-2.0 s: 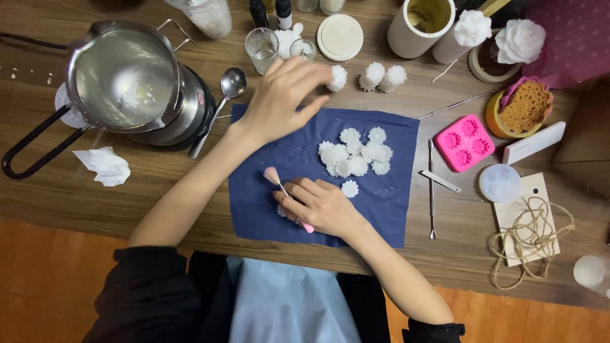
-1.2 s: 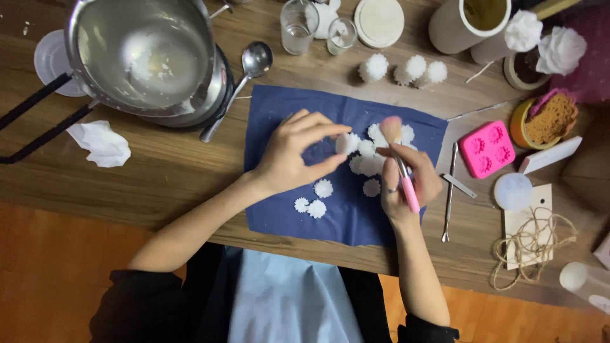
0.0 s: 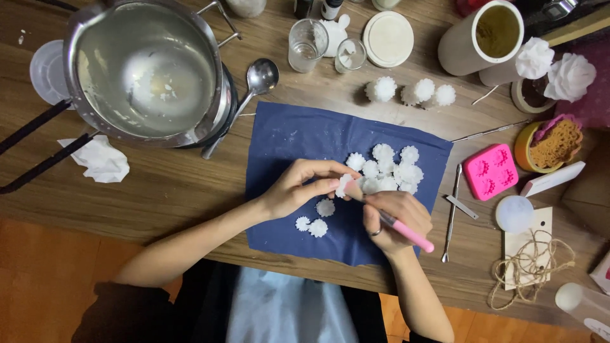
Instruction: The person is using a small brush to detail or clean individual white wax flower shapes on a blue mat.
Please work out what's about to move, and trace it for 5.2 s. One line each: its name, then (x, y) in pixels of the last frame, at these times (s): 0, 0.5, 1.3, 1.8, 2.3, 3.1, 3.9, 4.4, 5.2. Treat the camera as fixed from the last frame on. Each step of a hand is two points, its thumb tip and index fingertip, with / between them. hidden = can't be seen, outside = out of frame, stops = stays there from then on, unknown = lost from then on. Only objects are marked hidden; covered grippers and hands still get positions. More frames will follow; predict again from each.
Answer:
pink-handled small brush: (389, 219) (397, 216) (402, 214) (389, 220) (393, 222) (382, 225) (386, 223) (381, 232) (386, 225)
left hand: (340, 184)/(359, 177) (346, 194)/(361, 183) (341, 193)/(360, 177) (343, 195)/(359, 178) (345, 192)/(352, 165) (342, 192)/(359, 175) (345, 197)/(362, 181) (344, 196)/(358, 175) (343, 196)/(363, 183)
right hand: (365, 203)/(368, 202) (372, 201)/(376, 197) (379, 198)/(381, 195) (368, 203)/(367, 202) (368, 205)/(370, 206) (363, 209)/(360, 210) (368, 204)/(364, 206) (360, 215)/(356, 214) (369, 205)/(364, 206)

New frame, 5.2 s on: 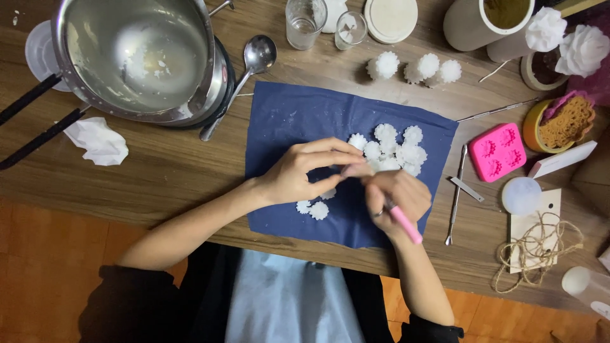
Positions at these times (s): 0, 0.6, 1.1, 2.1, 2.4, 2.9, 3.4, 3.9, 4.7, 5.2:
pink-handled small brush: (387, 204) (382, 215) (395, 192) (399, 189) (398, 185) (384, 188) (360, 195) (376, 191) (375, 192) (341, 196)
white wax flower: (346, 171) (351, 165) (354, 168) (352, 171) (348, 154) (345, 149) (334, 146) (335, 152) (338, 153) (336, 137)
left hand: (344, 175)/(364, 160) (343, 176)/(358, 151) (348, 182)/(365, 159) (349, 180)/(362, 165) (336, 158)/(353, 134) (336, 155)/(353, 137) (336, 150)/(342, 136) (339, 154)/(343, 135) (341, 158)/(348, 138) (337, 152)/(339, 120)
right hand: (370, 183)/(365, 186) (363, 195)/(359, 198) (380, 172)/(371, 171) (382, 168)/(373, 164) (383, 162)/(381, 160) (368, 164)/(367, 165) (340, 179)/(340, 180) (356, 178)/(356, 176) (356, 179)/(356, 175) (325, 199)/(328, 170)

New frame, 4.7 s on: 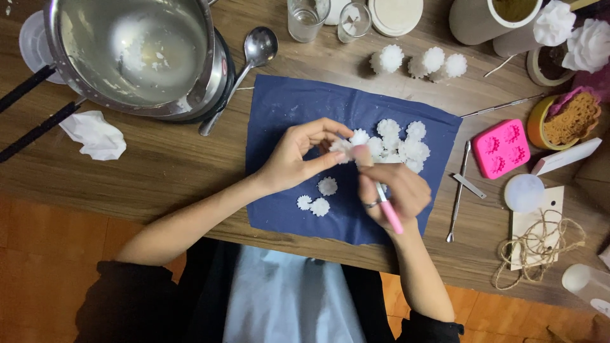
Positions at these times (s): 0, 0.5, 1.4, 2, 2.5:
pink-handled small brush: (379, 191) (345, 194) (340, 179) (338, 171) (335, 188)
white wax flower: (342, 151) (340, 134) (463, 60) (456, 65) (449, 63)
left hand: (345, 156)/(352, 136) (341, 150)/(343, 116) (460, 77)/(472, 52) (471, 80)/(480, 57) (405, 143)/(416, 119)
right hand: (360, 177)/(360, 173) (329, 197)/(332, 168) (339, 188)/(340, 182) (337, 187)/(338, 177) (334, 204)/(335, 197)

